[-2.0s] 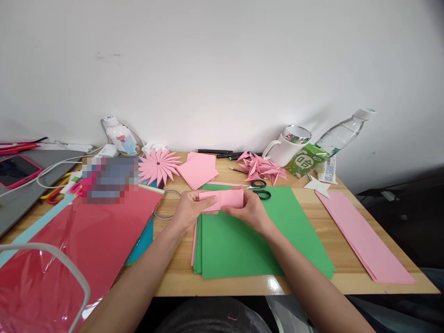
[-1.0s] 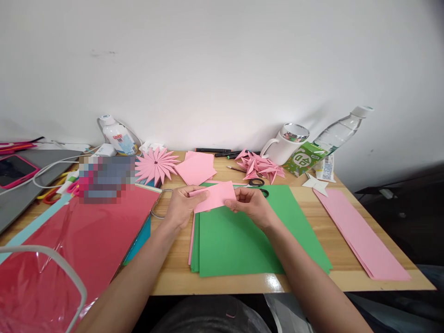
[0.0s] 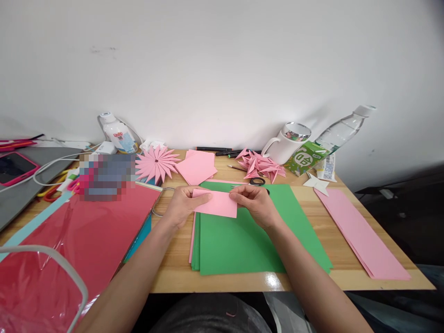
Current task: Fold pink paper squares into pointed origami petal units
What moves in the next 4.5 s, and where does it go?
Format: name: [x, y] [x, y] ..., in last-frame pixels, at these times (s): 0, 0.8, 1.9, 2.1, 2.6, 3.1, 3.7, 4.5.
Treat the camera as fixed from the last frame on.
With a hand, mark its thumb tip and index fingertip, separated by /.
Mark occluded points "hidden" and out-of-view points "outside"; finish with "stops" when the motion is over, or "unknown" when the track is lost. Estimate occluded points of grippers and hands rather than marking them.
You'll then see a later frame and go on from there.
pink paper square: [215, 203] [217, 211] [204, 187] [204, 188] [207, 190] [209, 187] [194, 181] [198, 184]
black-handled scissors: [254, 186] [254, 186] [244, 190] [240, 185] [235, 189] [236, 192] [228, 199] [225, 204]
left hand: [214, 197]/[213, 194] [218, 203]/[216, 202] [205, 186]/[207, 187] [205, 186]/[207, 190] [210, 189]/[209, 196] [216, 195]/[217, 201] [203, 184]/[200, 193] [204, 187]/[202, 198]
right hand: [231, 196]/[231, 197] [221, 204]/[216, 202] [254, 194]/[248, 185] [244, 190]/[238, 178] [222, 202]/[227, 186] [223, 204]/[226, 189] [223, 213]/[218, 199] [224, 219]/[216, 208]

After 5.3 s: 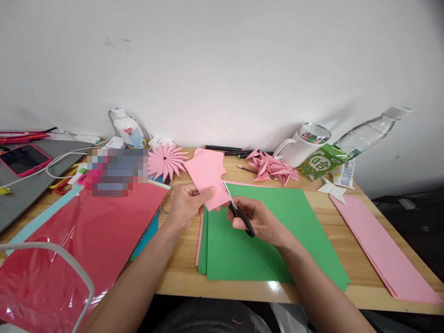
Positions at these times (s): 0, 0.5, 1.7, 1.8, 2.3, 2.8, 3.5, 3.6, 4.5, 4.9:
pink paper square: [209, 186] [209, 186] [209, 187] [209, 187] [215, 191] stops
black-handled scissors: [235, 209] [235, 208] [234, 209] [234, 209] [235, 210] [236, 209] [237, 207] [238, 206] [247, 197] [249, 196]
left hand: [217, 190]/[214, 198] [218, 191]/[213, 197] [220, 191]/[215, 197] [220, 190]/[215, 197] [223, 194]/[220, 201] [223, 194]/[219, 202] [225, 194]/[222, 203] [225, 195]/[223, 204] stops
right hand: [231, 225]/[229, 218] [229, 223]/[224, 212] [226, 224]/[228, 215] [226, 223]/[227, 215] [230, 225]/[227, 217] [227, 219]/[227, 215] [226, 216]/[227, 211] [227, 215]/[228, 209] [234, 203]/[238, 197] [253, 203]/[253, 188]

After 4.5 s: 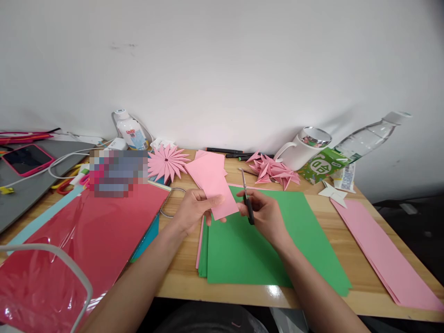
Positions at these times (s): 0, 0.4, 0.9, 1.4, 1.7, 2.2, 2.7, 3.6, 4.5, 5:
pink paper square: [219, 194] [219, 193] [219, 196] [220, 192] [225, 196] [228, 195] [228, 189] [232, 217] stops
left hand: [227, 199]/[226, 208] [228, 200]/[223, 209] [229, 201]/[225, 207] [225, 198]/[221, 204] [231, 199]/[229, 202] [226, 199]/[229, 197] [219, 194]/[223, 192] [230, 241]/[234, 240] [234, 255]/[238, 236] [233, 255]/[238, 237]
right hand: [235, 206]/[239, 199] [254, 206]/[254, 190] [236, 203]/[235, 204] [232, 204]/[236, 207] [236, 201]/[233, 205] [240, 199]/[239, 193] [249, 192]/[251, 181] [251, 217]/[238, 213] [236, 229]/[242, 233] [239, 225]/[235, 218]

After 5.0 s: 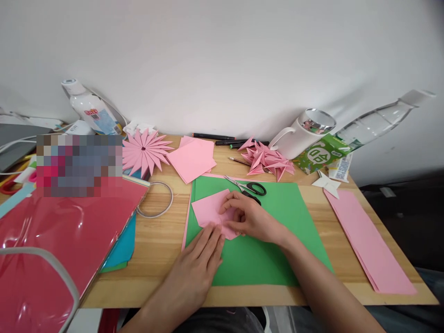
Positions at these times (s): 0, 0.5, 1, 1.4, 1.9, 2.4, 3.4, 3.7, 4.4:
left hand: [219, 259]/[225, 238] [218, 259]/[225, 236] [220, 259]/[224, 236] [224, 260]/[224, 236] [231, 269]/[233, 243] [228, 268]/[224, 236] [217, 253]/[214, 233] [218, 255]/[212, 232] [207, 242]/[213, 234]
right hand: [226, 224]/[222, 217] [225, 227]/[220, 217] [225, 228]/[221, 218] [225, 228]/[225, 227] [231, 234]/[224, 229] [227, 238]/[222, 226] [234, 214]/[225, 218] [247, 231]/[229, 234] [224, 233]/[225, 235]

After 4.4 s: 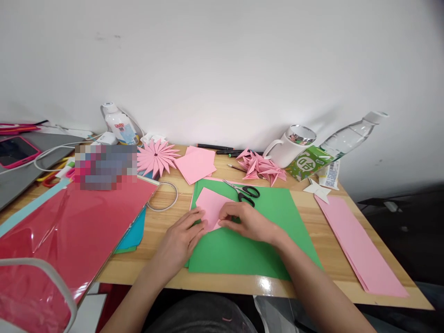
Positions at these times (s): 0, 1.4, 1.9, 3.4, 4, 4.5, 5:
left hand: [206, 231]/[211, 226] [208, 226]/[213, 221] [207, 225]/[214, 223] [210, 222]/[213, 221] stops
right hand: [221, 224]/[222, 227] [216, 215]/[217, 217] [217, 215]/[216, 216] [218, 215]/[216, 216] [217, 215]/[217, 215] [217, 225]/[215, 225] [238, 219]/[234, 221]

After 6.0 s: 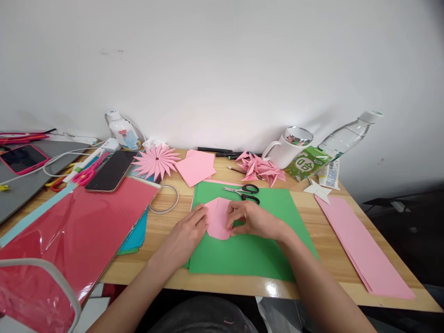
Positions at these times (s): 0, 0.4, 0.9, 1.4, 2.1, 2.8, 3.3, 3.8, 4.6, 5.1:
left hand: [205, 225]/[213, 226] [209, 228]/[214, 225] [211, 230]/[216, 220] [209, 226]/[215, 220] [211, 227]/[219, 223] [213, 229]/[218, 224] [215, 226]/[216, 227] [215, 226]/[220, 226] [214, 228]/[215, 229] [199, 222]/[210, 218]
right hand: [229, 233]/[227, 233] [221, 220]/[222, 224] [221, 218]/[226, 221] [220, 218]/[224, 221] [220, 218]/[223, 219] [220, 219]/[220, 218] [220, 219]/[220, 219] [224, 224]/[222, 225] [236, 211]/[236, 211] [237, 221]/[227, 224]

